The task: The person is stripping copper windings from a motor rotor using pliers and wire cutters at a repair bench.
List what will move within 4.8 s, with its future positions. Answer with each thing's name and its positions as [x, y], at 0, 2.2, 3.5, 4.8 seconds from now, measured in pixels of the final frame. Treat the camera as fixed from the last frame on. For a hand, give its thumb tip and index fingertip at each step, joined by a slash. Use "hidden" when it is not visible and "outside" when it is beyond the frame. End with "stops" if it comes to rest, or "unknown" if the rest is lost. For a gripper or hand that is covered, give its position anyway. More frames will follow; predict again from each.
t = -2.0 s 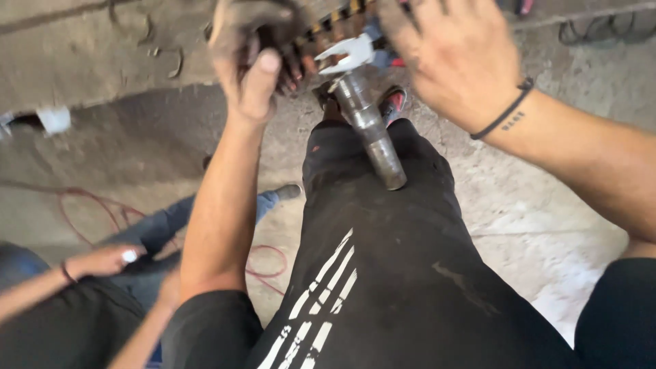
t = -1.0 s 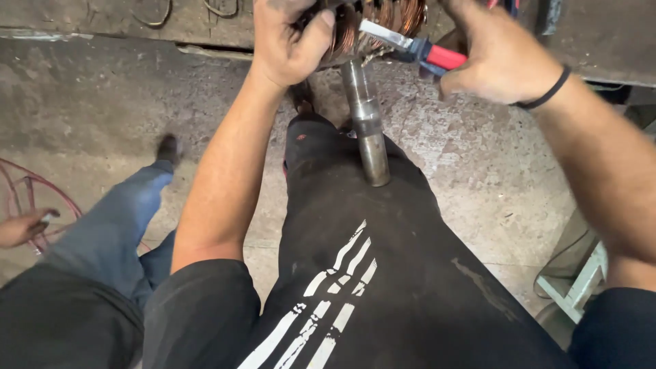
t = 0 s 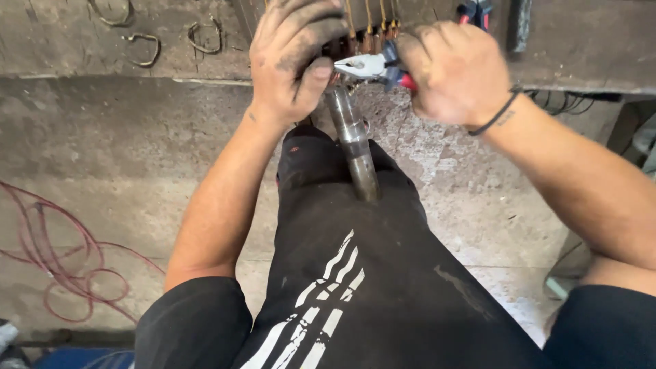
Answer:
motor rotor with copper windings: [343, 21] [300, 99] outside outside
red and black combination pliers: [390, 67] [348, 93] [374, 92] [350, 181]
left hand: [324, 59]/[340, 25] [307, 128]/[275, 79] [283, 86]/[274, 34] [295, 51]/[299, 53]
right hand: [419, 60]/[407, 43] [407, 94]/[408, 94] [412, 100]/[393, 85] [329, 206]/[333, 184]

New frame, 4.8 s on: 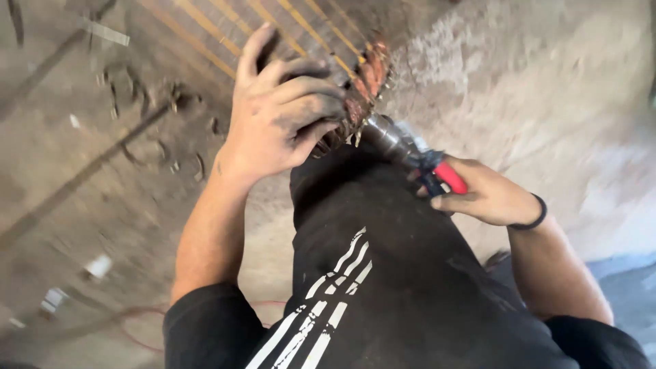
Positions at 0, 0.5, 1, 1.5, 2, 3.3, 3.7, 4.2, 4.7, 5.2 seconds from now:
motor rotor with copper windings: [272, 41] [275, 16] [272, 9] outside outside [306, 33] [298, 46] [289, 33] [278, 22] [297, 27]
red and black combination pliers: [433, 169] [406, 159] [423, 139] [432, 122] [438, 109] hidden hidden hidden outside outside
left hand: [342, 116]/[340, 111] [357, 85]/[349, 71] [363, 72]/[355, 63] [384, 60]/[380, 41] [398, 44]/[397, 23] [390, 25]/[378, 22] [378, 32]/[369, 26] [375, 27]/[364, 24] [391, 68]/[365, 44] [389, 59]/[356, 50]
right hand: [430, 203]/[417, 180] [400, 187]/[424, 140] [435, 160]/[453, 113] [442, 154]/[472, 101] [444, 145]/[474, 91] [439, 55]/[427, 84] [384, 106]/[399, 93] [387, 104]/[390, 96] [373, 139]/[401, 112] [371, 136]/[383, 112]

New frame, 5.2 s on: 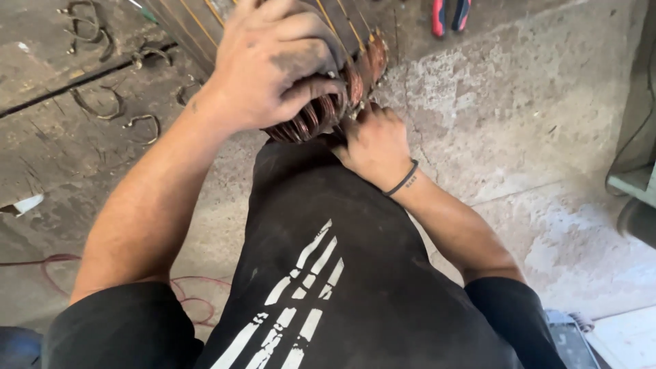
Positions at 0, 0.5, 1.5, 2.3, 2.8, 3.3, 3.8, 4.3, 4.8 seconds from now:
motor rotor with copper windings: [277, 26] [279, 42] [275, 74] [239, 11] [223, 29] [210, 29] [208, 43] [221, 55] [201, 35]
red and black combination pliers: outside outside outside outside [410, 13] [446, 43] [312, 102] [320, 109] [352, 109]
left hand: [348, 88]/[322, 69] [343, 102]/[331, 89] [308, 128]/[307, 85] [286, 112]/[302, 93] [255, 113]/[277, 108] [253, 110]/[272, 107] [254, 105]/[266, 103] [258, 82]/[262, 57] [253, 72]/[256, 45]
right hand: [334, 150]/[351, 131] [319, 147]/[333, 128] [328, 150]/[331, 133] [377, 137]/[373, 121] unknown

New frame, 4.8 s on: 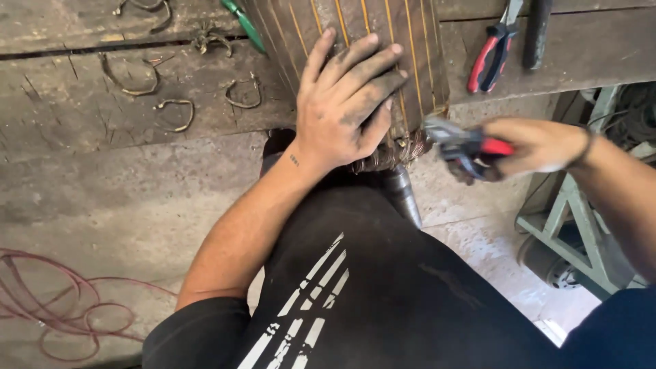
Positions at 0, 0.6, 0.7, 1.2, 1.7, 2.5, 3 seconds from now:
motor rotor with copper windings: [348, 51] [358, 39] [359, 40] [359, 48] [377, 44] [392, 52] [392, 52]
red and black combination pliers: [466, 146] [482, 100] [482, 103] [470, 61] [590, 258] [446, 201] [474, 240]
left hand: [392, 97]/[403, 74] [392, 92]/[399, 77] [392, 93]/[399, 77] [394, 96]/[403, 85] [404, 110]/[407, 101] [554, 211]/[592, 154] [393, 250]/[421, 173]
right hand: [493, 175]/[470, 171] [466, 138]/[479, 81] [470, 132]/[481, 78] [462, 86]/[455, 56] [580, 227]/[583, 198] [415, 224]/[422, 176] [463, 241]/[428, 220]

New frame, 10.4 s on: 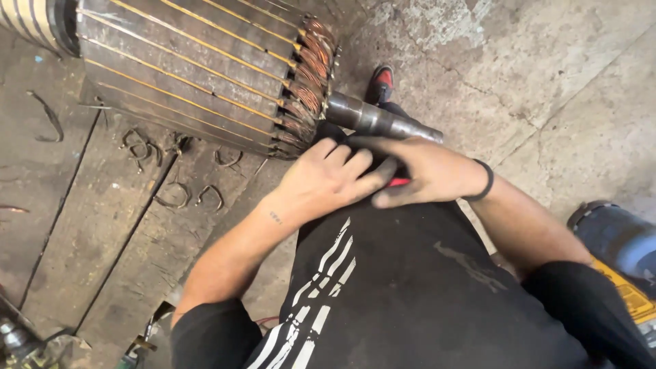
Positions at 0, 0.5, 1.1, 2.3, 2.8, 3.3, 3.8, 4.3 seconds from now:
motor rotor with copper windings: [195, 72] [162, 54] [119, 34] [63, 46] [81, 54] [83, 73] [126, 107] [152, 81]
red and black combination pliers: [395, 176] [411, 134] [377, 146] [386, 149] [377, 166] [345, 165] [400, 67] [408, 86]
left hand: [378, 178]/[381, 173] [324, 140]/[305, 101] [320, 123]/[307, 90] [297, 132]/[293, 102] [282, 134]/[302, 104] [310, 136]/[305, 95] [317, 130]/[318, 97] [314, 125]/[316, 113]
right hand: [375, 202]/[359, 148] [416, 158]/[404, 151] [392, 173]/[375, 126] [409, 169]/[394, 179] [388, 189]/[377, 163] [350, 191]/[338, 173] [391, 110]/[375, 69] [393, 120]/[409, 80]

